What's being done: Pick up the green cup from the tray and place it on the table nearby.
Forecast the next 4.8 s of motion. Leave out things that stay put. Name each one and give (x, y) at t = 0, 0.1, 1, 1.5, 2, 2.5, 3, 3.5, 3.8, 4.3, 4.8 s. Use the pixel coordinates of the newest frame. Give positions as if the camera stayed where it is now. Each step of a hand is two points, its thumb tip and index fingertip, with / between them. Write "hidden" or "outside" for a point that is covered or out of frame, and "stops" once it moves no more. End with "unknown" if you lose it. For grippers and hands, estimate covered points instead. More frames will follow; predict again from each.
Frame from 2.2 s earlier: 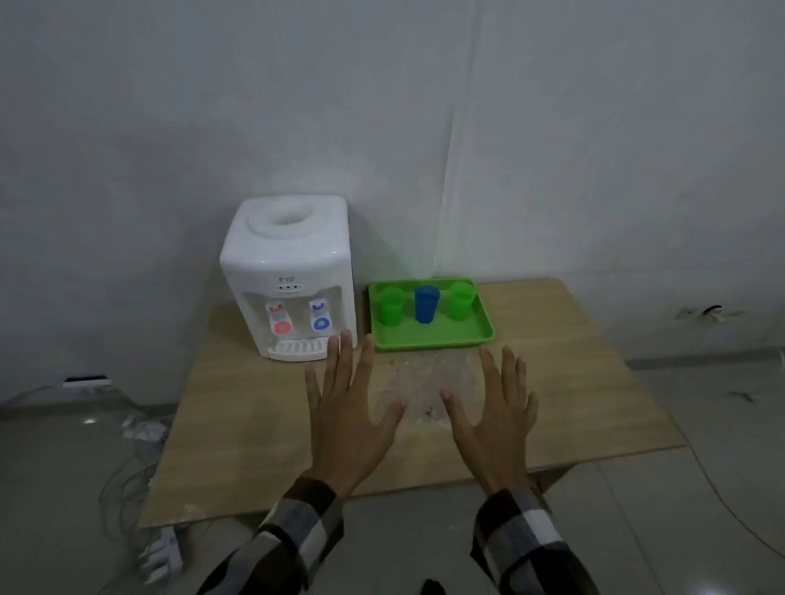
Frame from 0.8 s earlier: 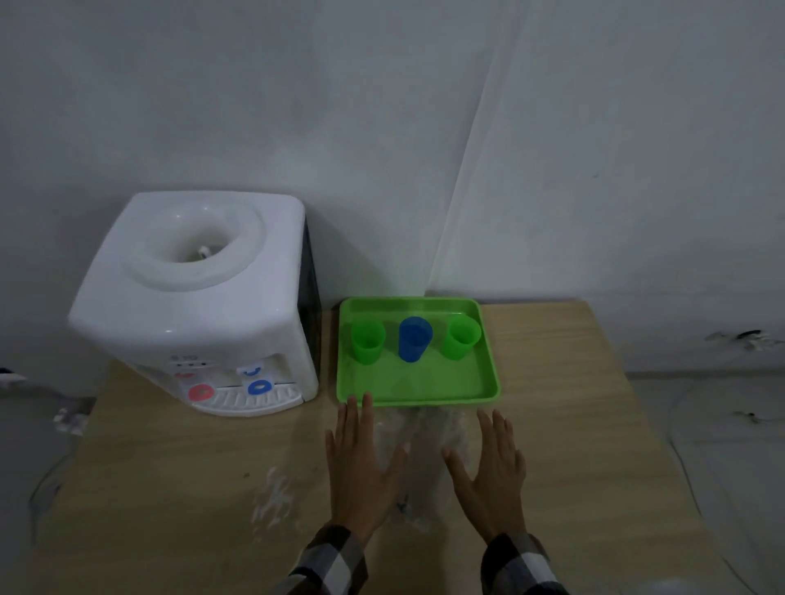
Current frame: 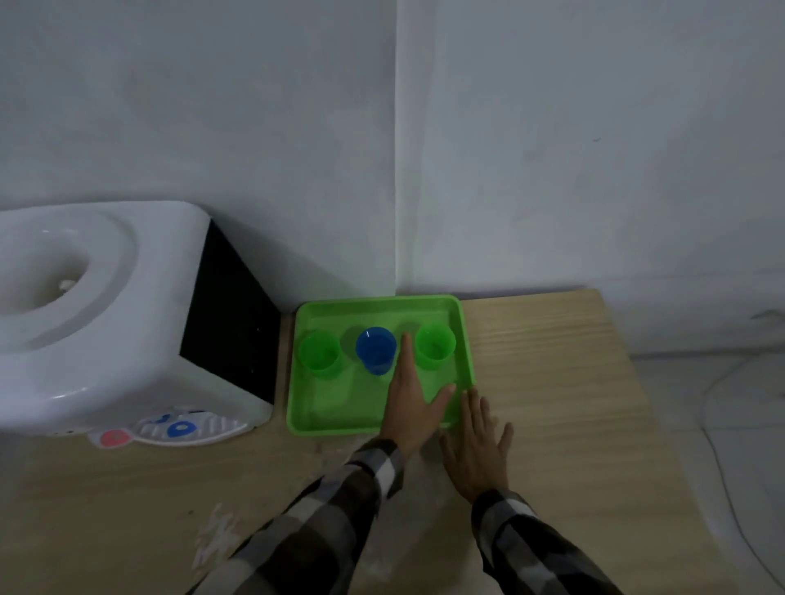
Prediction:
green plastic cup: (434, 345) (434, 345) (441, 349) (413, 370) (453, 522) outside hidden hidden hidden hidden hidden
left hand: (452, 386)/(405, 335) (457, 381)/(410, 330) (464, 370)/(437, 332) (433, 416)/(414, 350) outside/(469, 499) outside unknown
right hand: (445, 429)/(469, 394) (448, 437)/(471, 395) (452, 420)/(483, 377) (457, 435)/(506, 389) outside/(651, 569) unknown

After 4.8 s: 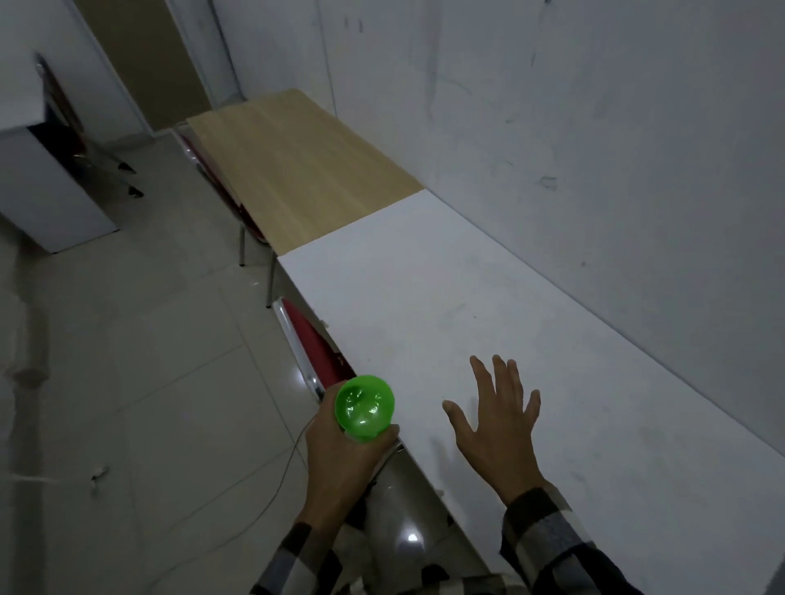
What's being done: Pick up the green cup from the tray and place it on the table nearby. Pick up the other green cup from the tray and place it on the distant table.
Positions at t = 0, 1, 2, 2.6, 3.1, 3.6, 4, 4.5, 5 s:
green plastic cup: (364, 407) (417, 313) (426, 311) stops
left hand: (397, 433)/(369, 391) (430, 328)/(416, 304) (439, 362)/(405, 309) (439, 463)/(371, 400) outside unknown
right hand: (450, 399)/(476, 358) (438, 368)/(459, 350) (456, 379)/(475, 349) (511, 450)/(536, 396) outside unknown

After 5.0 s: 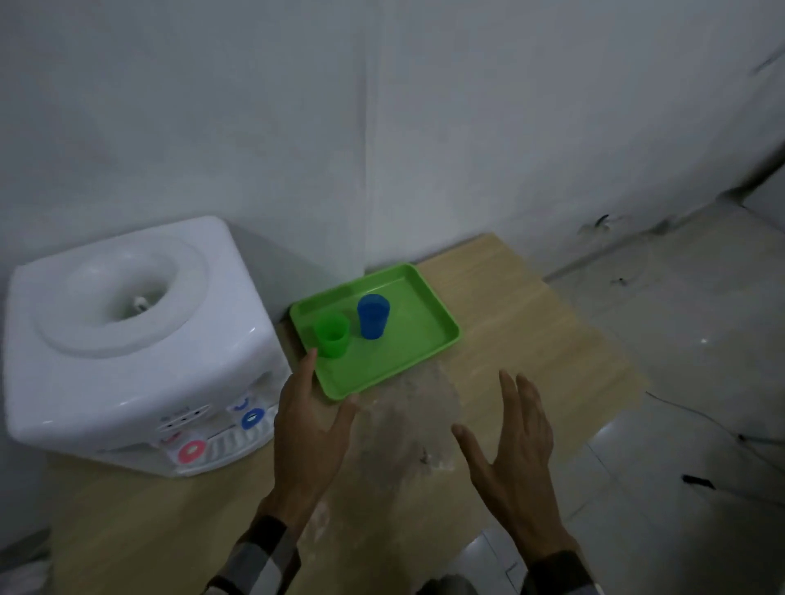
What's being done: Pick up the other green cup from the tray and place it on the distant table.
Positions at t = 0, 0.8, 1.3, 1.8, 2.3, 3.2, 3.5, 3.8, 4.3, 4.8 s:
green plastic cup: (331, 335) (328, 336) (339, 328) (394, 343) (579, 396) outside outside outside outside outside
left hand: (355, 396)/(314, 351) (356, 339)/(324, 325) (365, 334)/(339, 314) (419, 373)/(398, 335) (638, 461)/(612, 404) outside outside outside outside outside
right hand: (459, 425)/(506, 374) (394, 373)/(398, 345) (397, 354)/(413, 319) (458, 357)/(500, 313) (712, 465)/(778, 413) outside outside outside outside outside

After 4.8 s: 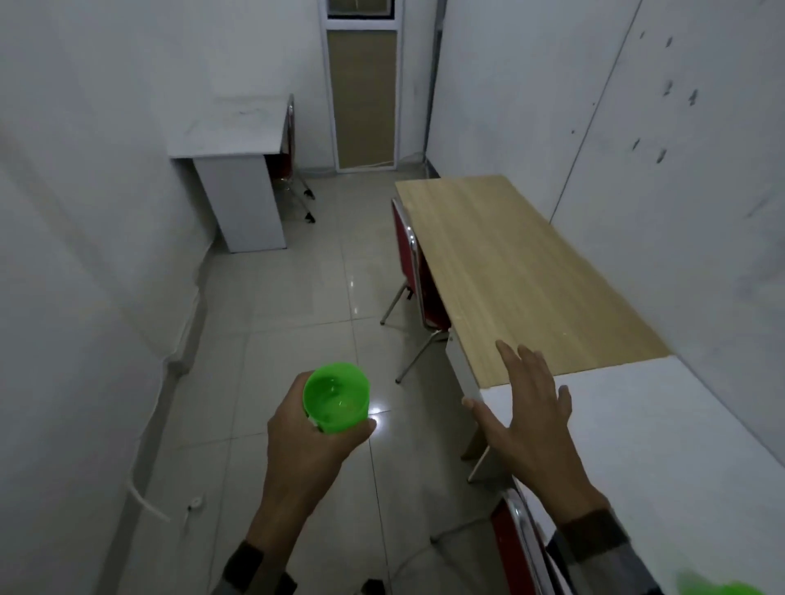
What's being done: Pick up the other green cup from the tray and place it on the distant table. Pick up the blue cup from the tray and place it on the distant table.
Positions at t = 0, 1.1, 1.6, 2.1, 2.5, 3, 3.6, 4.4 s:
green plastic cup: (336, 396) (409, 198) (450, 195) (472, 221) (484, 223) stops
left hand: (374, 431)/(344, 383) (420, 210)/(417, 189) (453, 201)/(456, 185) (474, 226)/(476, 214) (483, 230)/(488, 215) (481, 220)/(478, 208) (458, 202)/(461, 190) (475, 255)/(481, 240)
right hand: (466, 396)/(503, 342) (463, 223)/(487, 212) (471, 222)/(495, 217) (481, 251)/(498, 254) (482, 250)/(499, 255) (479, 248)/(498, 252) (478, 226)/(503, 226) (512, 295)/(548, 295)

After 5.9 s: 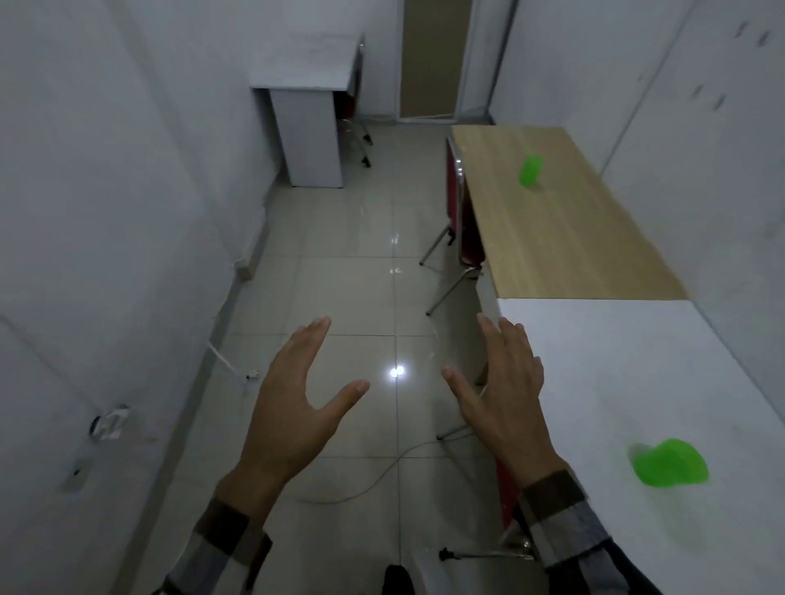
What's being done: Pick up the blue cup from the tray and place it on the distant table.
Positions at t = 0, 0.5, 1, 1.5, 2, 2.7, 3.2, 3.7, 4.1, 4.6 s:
left hand: (363, 381)/(324, 317) outside unknown
right hand: (446, 366)/(484, 315) outside/(269, 561) unknown

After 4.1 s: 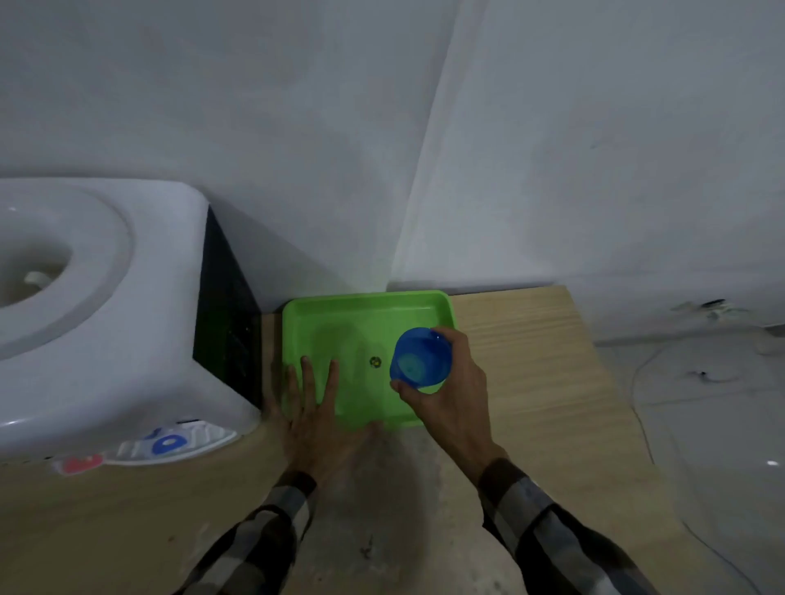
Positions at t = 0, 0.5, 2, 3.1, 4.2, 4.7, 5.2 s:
blue plastic cup: (421, 358) (696, 478) outside outside outside outside outside
left hand: (384, 417)/(334, 364) (589, 431)/(527, 321) outside outside outside outside outside
right hand: (393, 385)/(432, 333) (664, 534)/(749, 445) outside outside outside outside outside

